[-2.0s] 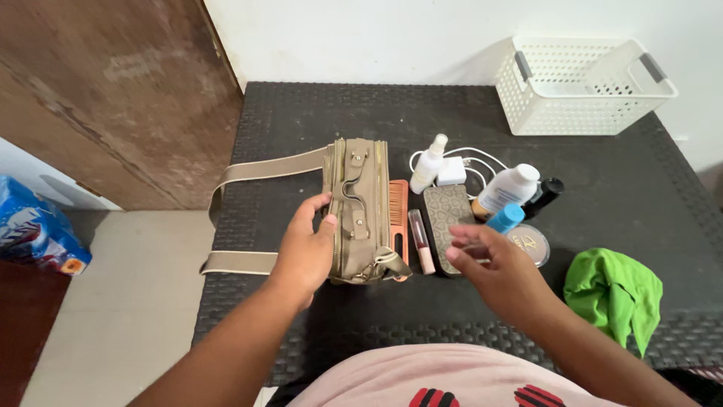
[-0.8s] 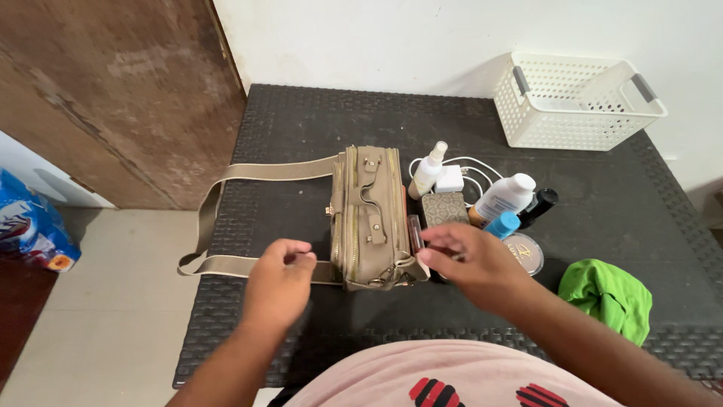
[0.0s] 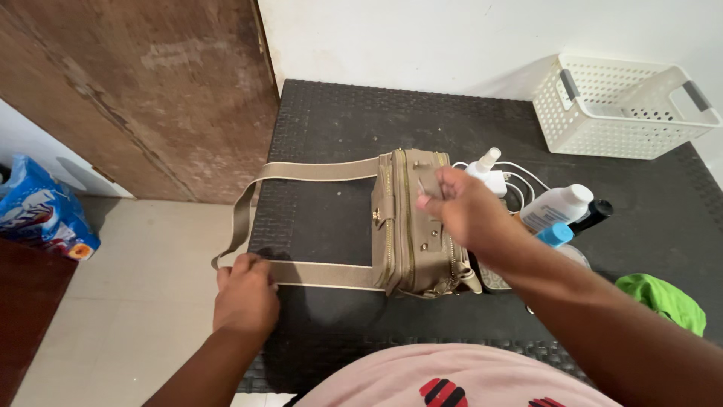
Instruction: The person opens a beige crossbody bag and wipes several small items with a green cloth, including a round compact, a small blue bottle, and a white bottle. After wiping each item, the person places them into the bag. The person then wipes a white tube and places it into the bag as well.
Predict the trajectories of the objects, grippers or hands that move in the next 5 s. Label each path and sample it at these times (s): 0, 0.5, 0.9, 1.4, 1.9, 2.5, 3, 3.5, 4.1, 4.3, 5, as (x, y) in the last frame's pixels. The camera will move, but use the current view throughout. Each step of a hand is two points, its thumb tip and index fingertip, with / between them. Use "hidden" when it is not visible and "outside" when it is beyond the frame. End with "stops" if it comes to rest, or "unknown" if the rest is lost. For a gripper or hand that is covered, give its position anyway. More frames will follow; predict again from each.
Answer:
beige crossbody bag: (415, 222) (375, 208) (371, 175) (361, 175) (361, 176) (361, 193) (365, 200) (363, 201) (356, 198) stops
left hand: (272, 287)/(273, 272) (303, 242)/(308, 234) (364, 276)/(353, 257) (298, 218)/(269, 184) (316, 171)/(292, 153) (289, 168)/(278, 177) (296, 158)/(300, 169) (290, 168)/(282, 162) (290, 159)/(281, 157) (299, 153)/(290, 149) (344, 160)/(335, 147)
right hand: (417, 199)/(415, 196) (385, 203)/(406, 163) (380, 163)/(370, 111) (378, 160)/(375, 129) (392, 168)/(405, 132) (398, 194)/(422, 148) (415, 235)/(439, 166) (415, 234)/(435, 164) (348, 213)/(350, 157) (349, 217)/(350, 156) (351, 169)/(360, 166)

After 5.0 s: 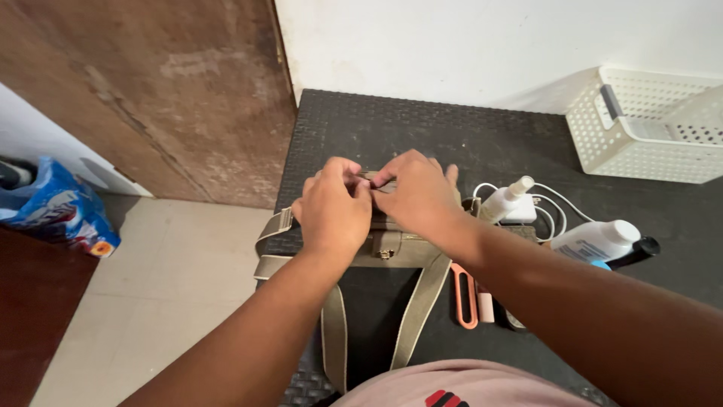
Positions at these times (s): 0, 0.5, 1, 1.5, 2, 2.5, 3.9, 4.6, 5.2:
green cloth: (708, 343) (708, 343) (708, 343) (708, 343) (708, 343) (708, 343) outside outside outside
round powder compact with clear lid: (608, 302) (608, 302) (608, 302) (608, 302) (608, 302) (608, 302) (608, 302) (619, 303) (667, 330)
left hand: (365, 185)/(356, 171) (362, 208)/(348, 172) (359, 210)/(352, 186) (357, 212)/(349, 183) (361, 216)/(352, 182) (361, 226)/(358, 192) outside/(698, 340) (638, 338)/(647, 308) outside/(715, 305)
right hand: (372, 194)/(381, 190) (377, 175)/(379, 177) (416, 176)/(424, 183) (478, 189)/(477, 201) (467, 205)/(467, 218) (518, 274)/(509, 264) outside outside outside

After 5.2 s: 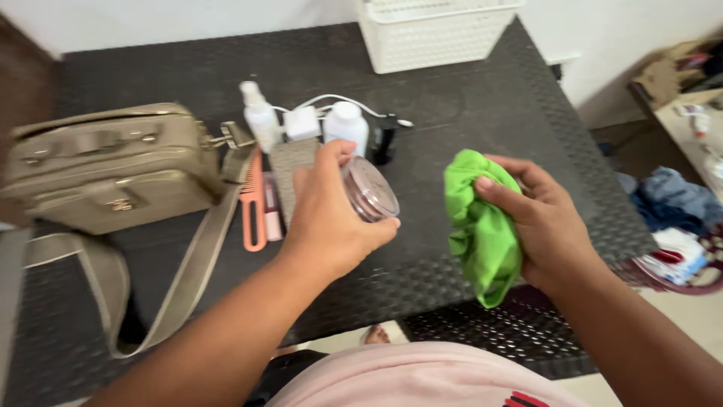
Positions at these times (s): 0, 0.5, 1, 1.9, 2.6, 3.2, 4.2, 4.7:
green cloth: (482, 226) (166, 240) outside (123, 191) outside outside outside outside
round powder compact with clear lid: (368, 190) (248, 170) (241, 177) (228, 191) (210, 200) (199, 202) (185, 178) (140, 171)
left hand: (394, 227)/(354, 149) (284, 248)/(222, 143) (213, 256)/(148, 148) (200, 216)/(174, 133) (127, 153)/(181, 164) outside/(142, 121) (11, 114)/(127, 124) (24, 174)/(57, 105)
right hand: (483, 185)/(481, 167) (259, 219)/(251, 180) (164, 211)/(163, 172) (186, 155)/(215, 143) (145, 175)/(147, 140) (43, 105)/(88, 111) (21, 111)/(51, 135) (112, 131)/(96, 153)

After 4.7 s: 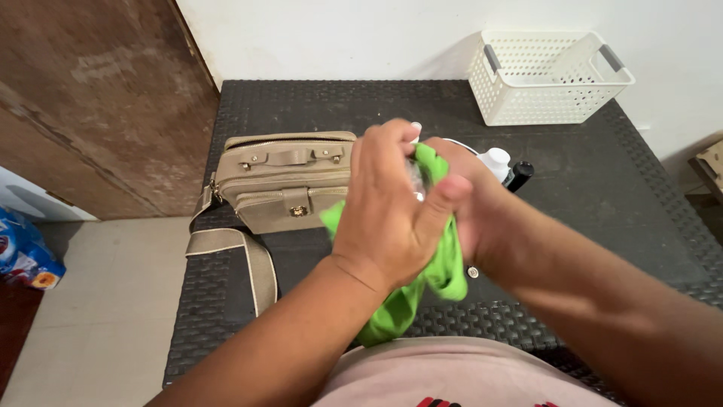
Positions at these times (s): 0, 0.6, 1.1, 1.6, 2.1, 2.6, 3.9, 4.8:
green cloth: (435, 243) (436, 224) (438, 188) (441, 207) (458, 218) (444, 210) (417, 199) (416, 211)
round powder compact with clear lid: (413, 181) (407, 162) (411, 192) (414, 174) (435, 161) (409, 168) (386, 199) (390, 205)
left hand: (455, 173)/(408, 126) (451, 145)/(396, 134) (439, 200)/(431, 176) (426, 196)/(413, 171) (445, 189)/(432, 145) (441, 172)/(444, 166) (361, 151)/(397, 159) (366, 155)/(402, 160)
right hand: (399, 147)/(386, 163) (436, 120)/(407, 137) (438, 128)/(438, 134) (442, 119)/(426, 141) (433, 112)/(423, 124) (458, 100)/(430, 127) (395, 166)/(409, 160) (402, 175)/(414, 172)

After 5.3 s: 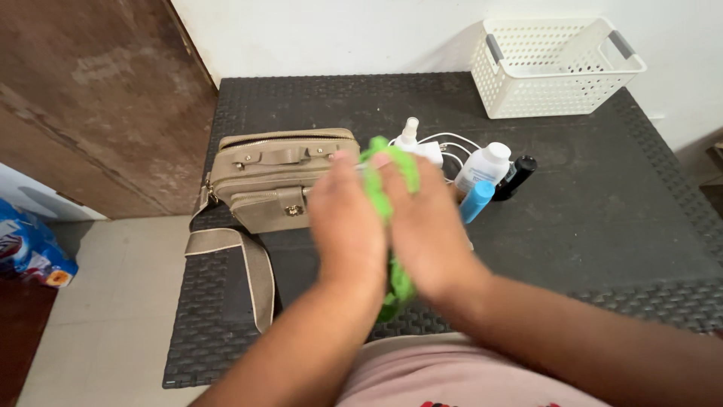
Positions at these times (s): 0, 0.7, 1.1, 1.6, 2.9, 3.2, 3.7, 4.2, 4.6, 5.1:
green cloth: (386, 192) (348, 190) (341, 205) (378, 219) (389, 178) (389, 195) (381, 177) (426, 191) (404, 167) (398, 210)
round powder compact with clear lid: hidden hidden hidden (346, 202) hidden hidden hidden (399, 174) (363, 127) (358, 117)
left hand: (347, 150)/(382, 169) (325, 143)/(365, 146) (316, 155)/(359, 162) (321, 170)/(356, 172) (343, 125)/(401, 149) (345, 148)/(371, 156) (315, 123)/(376, 147) (435, 168)/(392, 183) (312, 117)/(366, 123) (322, 110)/(331, 119)
right hand: (386, 148)/(383, 147) (338, 219)/(349, 177) (322, 229)/(327, 176) (366, 226)/(358, 178) (378, 158)/(368, 158) (374, 143)/(355, 149) (349, 167)/(353, 144) (423, 94)/(413, 116) (371, 162)/(375, 143) (390, 113)/(352, 121)

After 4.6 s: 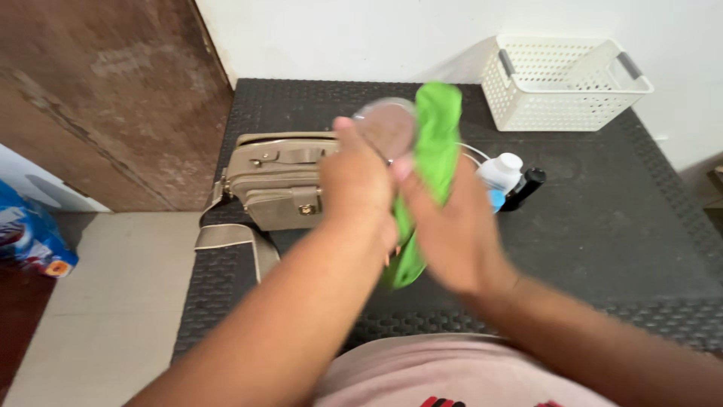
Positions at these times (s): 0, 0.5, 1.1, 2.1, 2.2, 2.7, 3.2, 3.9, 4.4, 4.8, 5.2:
green cloth: (429, 170) (422, 210) (404, 189) (449, 226) (468, 223) (533, 204) (500, 209) (398, 181) (293, 191) (312, 187) (390, 193)
round powder compact with clear lid: (386, 130) (386, 119) (372, 157) (419, 157) (440, 156) (500, 190) (450, 216) (346, 197) (351, 189) (356, 182) (361, 175)
left hand: (339, 117)/(389, 127) (354, 111)/(357, 121) (355, 138)/(401, 157) (401, 136)/(409, 171) (433, 138)/(410, 169) (482, 156)/(498, 166) (424, 177)/(461, 177) (273, 133)/(354, 147) (238, 139)/(298, 140) (258, 133)/(313, 141) (340, 97)/(342, 142)
right hand: (399, 162)/(401, 145) (422, 116)/(382, 122) (368, 155)/(399, 102) (445, 157)/(431, 150) (468, 154)/(448, 157) (581, 127)/(525, 152) (478, 182)/(484, 180) (390, 146)/(389, 137) (272, 174)/(296, 183) (287, 160)/(308, 174) (368, 137)/(362, 153)

